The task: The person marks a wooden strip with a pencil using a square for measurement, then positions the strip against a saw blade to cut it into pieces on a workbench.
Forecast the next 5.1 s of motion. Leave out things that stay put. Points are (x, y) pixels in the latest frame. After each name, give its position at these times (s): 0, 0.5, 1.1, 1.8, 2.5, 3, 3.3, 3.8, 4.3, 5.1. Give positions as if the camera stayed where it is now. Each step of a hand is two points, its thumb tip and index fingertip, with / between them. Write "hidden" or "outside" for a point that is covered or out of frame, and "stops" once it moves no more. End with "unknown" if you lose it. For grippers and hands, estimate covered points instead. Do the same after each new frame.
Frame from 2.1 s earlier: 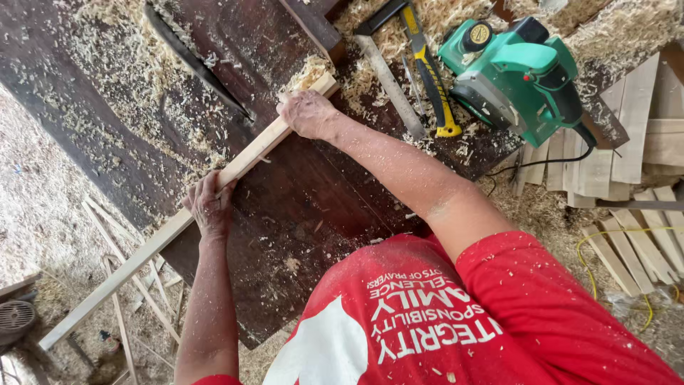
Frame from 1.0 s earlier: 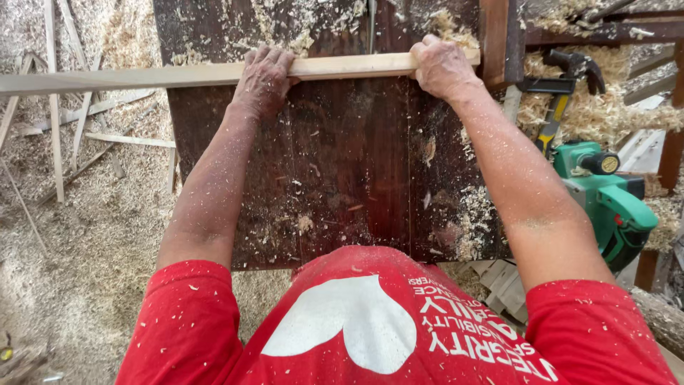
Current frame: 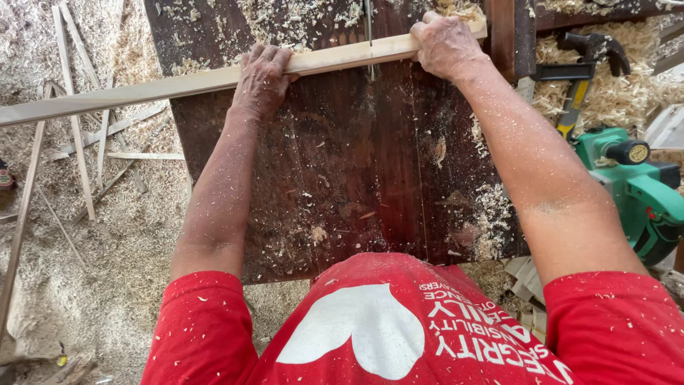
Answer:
long pale wooden strips: (222, 79) (194, 89) (232, 187) (249, 188) (243, 195) (262, 197) (268, 197) (281, 202) (286, 201) (251, 191)
pair of short wooden pieces: hidden (431, 33) (488, 173) (541, 164) stops
left hand: (295, 74)/(291, 54) (294, 60)/(289, 39) (317, 203)/(321, 191) (344, 197)/(348, 187) (346, 202)/(344, 185) (307, 201)/(306, 186) (305, 199)/(305, 187) (305, 202)/(307, 189) (307, 202)/(308, 188) (306, 193)/(307, 180)
right hand: (425, 44)/(424, 35) (427, 38)/(430, 32) (481, 173)/(490, 168) (542, 180)/(534, 164) (399, 200)/(401, 189) (406, 197)/(408, 192) (401, 198)/(405, 188) (381, 195)/(380, 189) (387, 195)/(386, 190) (392, 184)/(392, 186)

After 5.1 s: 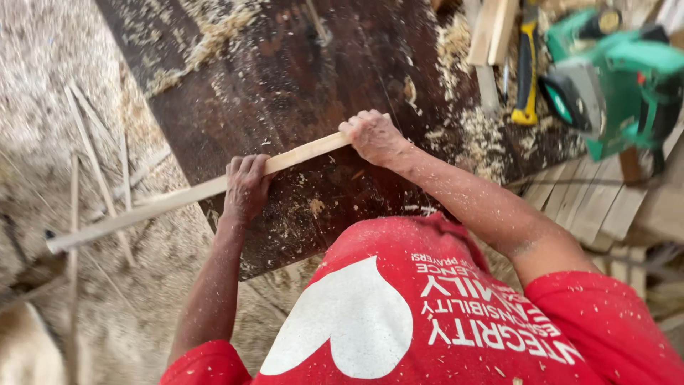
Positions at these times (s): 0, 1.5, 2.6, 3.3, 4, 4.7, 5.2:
long pale wooden strips: (216, 187) (169, 128) (172, 126) (162, 125) (168, 119) (151, 165) (206, 236)
short wooden template piece: (337, 140) (325, 17) (364, 140) stops
pair of short wooden pieces: hidden hidden hidden hidden hidden (316, 26) (432, 87)
left hand: (273, 171)/(268, 157) (249, 82)/(236, 68) (249, 83)/(234, 66) (243, 81)/(228, 62) (247, 79)/(230, 60) (228, 85)/(216, 69) (276, 176)/(268, 162)
right hand: (351, 131)/(353, 133) (331, 25)/(323, 11) (328, 113)/(319, 76) (322, 28)/(321, 9) (330, 31)/(327, 8) (330, 30)/(344, 2) (424, 97)/(440, 88)

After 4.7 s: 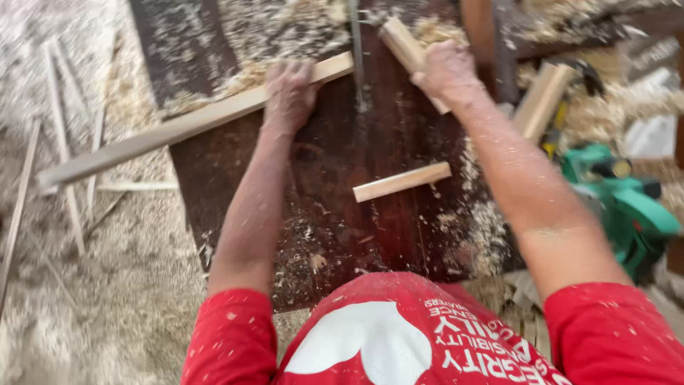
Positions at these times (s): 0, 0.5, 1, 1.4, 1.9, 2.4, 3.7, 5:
long pale wooden strips: (203, 120) (230, 212) (213, 228) (244, 210) (259, 244) (302, 243) (306, 241) (315, 243)
short wooden template piece: (402, 182) (402, 182) (402, 182) (402, 182) (402, 182) (402, 182) (402, 182) (404, 235)
pair of short wooden pieces: (417, 64) (521, 147) (566, 128) stops
left hand: (315, 79)/(313, 61) (319, 181)/(318, 164) (320, 186)/(317, 172) (343, 204)/(345, 191) (365, 252)/(373, 236) (333, 249)/(335, 224) (310, 250)/(317, 232) (311, 249)/(318, 233)
right hand: (418, 75)/(438, 58) (493, 158)/(505, 156) (590, 102)/(596, 125) (388, 216)/(391, 181) (391, 251)/(389, 246) (434, 239)/(433, 236) (490, 198)/(500, 199) (438, 241)/(432, 231)

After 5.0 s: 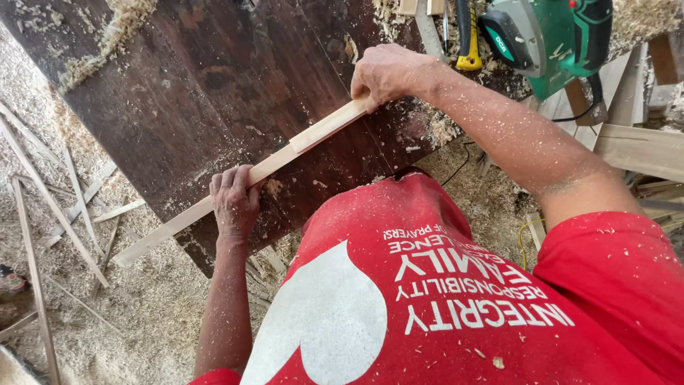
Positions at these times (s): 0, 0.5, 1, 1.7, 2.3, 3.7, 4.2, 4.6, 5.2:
long pale wooden strips: (248, 179) (252, 173) (252, 172) (234, 184) (229, 186) (145, 30) (144, 25) (145, 27) (110, 55)
short wooden template piece: (332, 123) (335, 118) (334, 116) (319, 127) (318, 130) outside outside outside outside
left hand: (255, 184)/(249, 166) (258, 181)/(251, 165) (257, 179)/(250, 163) (252, 185)/(243, 169) (242, 182)/(239, 168) (174, 20)/(148, 2) (174, 15)/outside (170, 18)/(146, 0) outside
right hand: (371, 110)/(361, 102) (374, 107)/(364, 93) (372, 108)/(362, 94) (345, 109)/(341, 111) (348, 115)/(338, 109) outside outside outside outside

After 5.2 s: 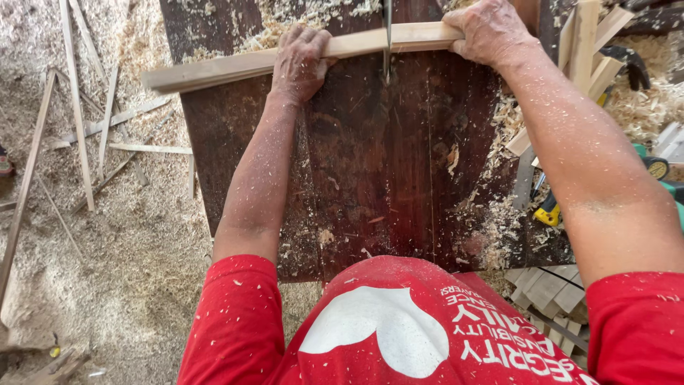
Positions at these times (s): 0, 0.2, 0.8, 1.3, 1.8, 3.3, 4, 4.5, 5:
long pale wooden strips: (267, 62) (266, 87) (268, 212) (263, 215) (271, 205) (300, 205) (312, 203) (311, 203) (323, 199)
short wooden template piece: (438, 32) (441, 64) (449, 202) (575, 117) hidden (385, 209) (400, 185) (372, 201) (377, 199)
pair of short wooden pieces: (436, 43) (439, 74) (457, 207) (577, 125) (542, 94) stops
left hand: (333, 52)/(326, 36) (326, 67)/(319, 52) (318, 196)/(317, 182) (320, 195)/(317, 180) (321, 197)/(323, 183) (253, 203)/(260, 190) (285, 208)/(286, 193) (288, 209)/(289, 192) (292, 204)/(295, 188)
right hand: (459, 40)/(454, 28) (463, 68)/(461, 59) (451, 213)/(456, 213) (578, 99)/(602, 97) (579, 184)/(585, 189) (398, 216)/(395, 204) (422, 196)/(423, 190) (382, 201)/(379, 198) (382, 201)/(384, 199)

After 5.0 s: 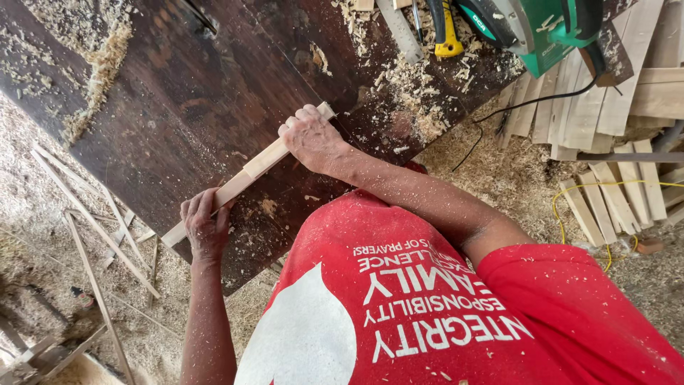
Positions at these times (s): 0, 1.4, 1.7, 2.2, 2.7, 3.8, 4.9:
long pale wooden strips: (244, 180) (162, 88) (159, 84) (154, 78) (146, 72) (211, 243) (261, 209)
short wooden template piece: (286, 143) (208, 14) (206, 11) (202, 5) outside (336, 113) (300, 125)
pair of short wooden pieces: hidden hidden hidden hidden hidden (332, 123) (402, 41)
left hand: (227, 200)/(217, 187) (158, 113)/(140, 103) (156, 108)/(135, 94) (153, 103)/(131, 89) (146, 97)/(121, 83) (216, 226)/(212, 222) (277, 205)/(271, 194)
right hand: (292, 140)/(292, 138) (231, 15)/(213, 4) (226, 17)/(210, 0) (215, 10)/outside outside (343, 130)/(350, 115) (331, 153)/(332, 138)

